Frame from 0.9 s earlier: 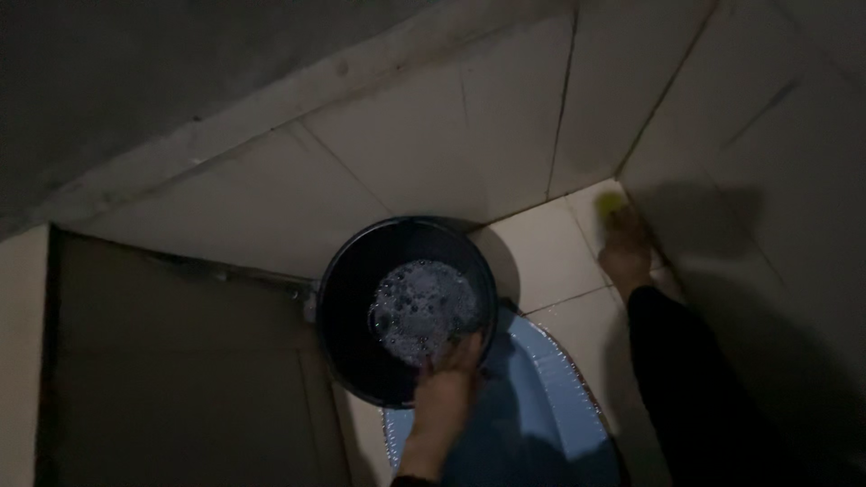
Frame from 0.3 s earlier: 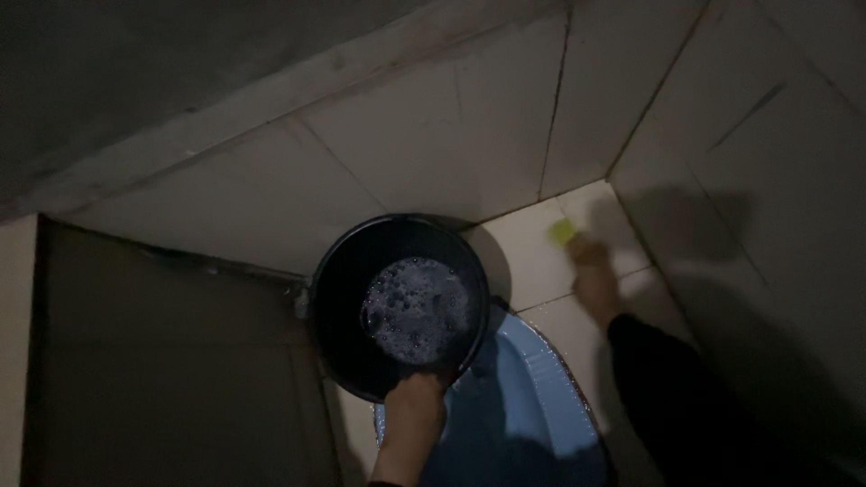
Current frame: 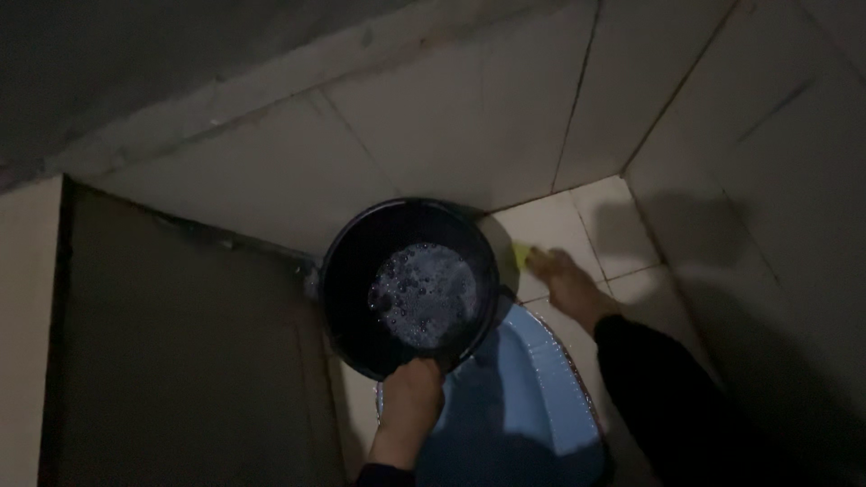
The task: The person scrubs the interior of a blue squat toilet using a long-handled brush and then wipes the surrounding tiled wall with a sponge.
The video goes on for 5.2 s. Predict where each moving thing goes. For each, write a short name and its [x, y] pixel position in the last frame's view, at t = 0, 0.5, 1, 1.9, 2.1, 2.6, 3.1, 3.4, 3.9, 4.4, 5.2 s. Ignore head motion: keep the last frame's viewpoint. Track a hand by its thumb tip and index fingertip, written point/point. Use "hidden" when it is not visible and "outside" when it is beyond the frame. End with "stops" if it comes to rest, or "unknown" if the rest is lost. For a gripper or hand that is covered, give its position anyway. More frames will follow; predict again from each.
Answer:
yellow scrub brush: [526, 257] [525, 304] [550, 347] [550, 359] [532, 315] [538, 316] [533, 320] [551, 371] [542, 313] [548, 317] [547, 356]
left hand: [433, 379]/[431, 379] [422, 402]/[439, 372] [428, 407]/[443, 364] [473, 358]/[450, 369] [474, 355]/[449, 374] [479, 349]/[447, 361] [491, 342]/[474, 325] [498, 333]/[475, 331] stops
right hand: [557, 284]/[526, 260] [555, 321]/[526, 309] [557, 354]/[553, 339] [557, 350]/[569, 353] [546, 331]/[544, 317] [571, 325]/[547, 322] [559, 335]/[540, 326] [557, 371]/[551, 362] [569, 334]/[553, 318] [578, 336]/[560, 319] [568, 362]/[555, 343]

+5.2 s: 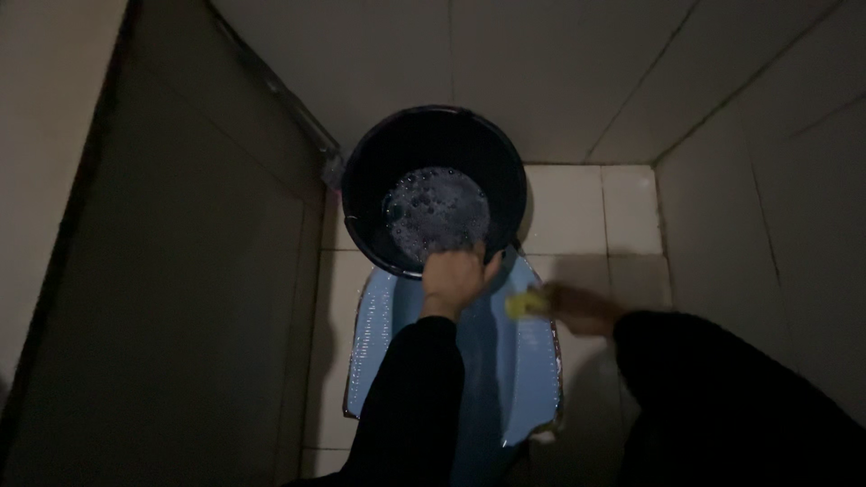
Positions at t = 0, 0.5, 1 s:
yellow scrub brush: [524, 304] [528, 325] [537, 272]
right hand: [542, 314]/[535, 296] [536, 327]/[535, 316] [554, 286]/[545, 267]

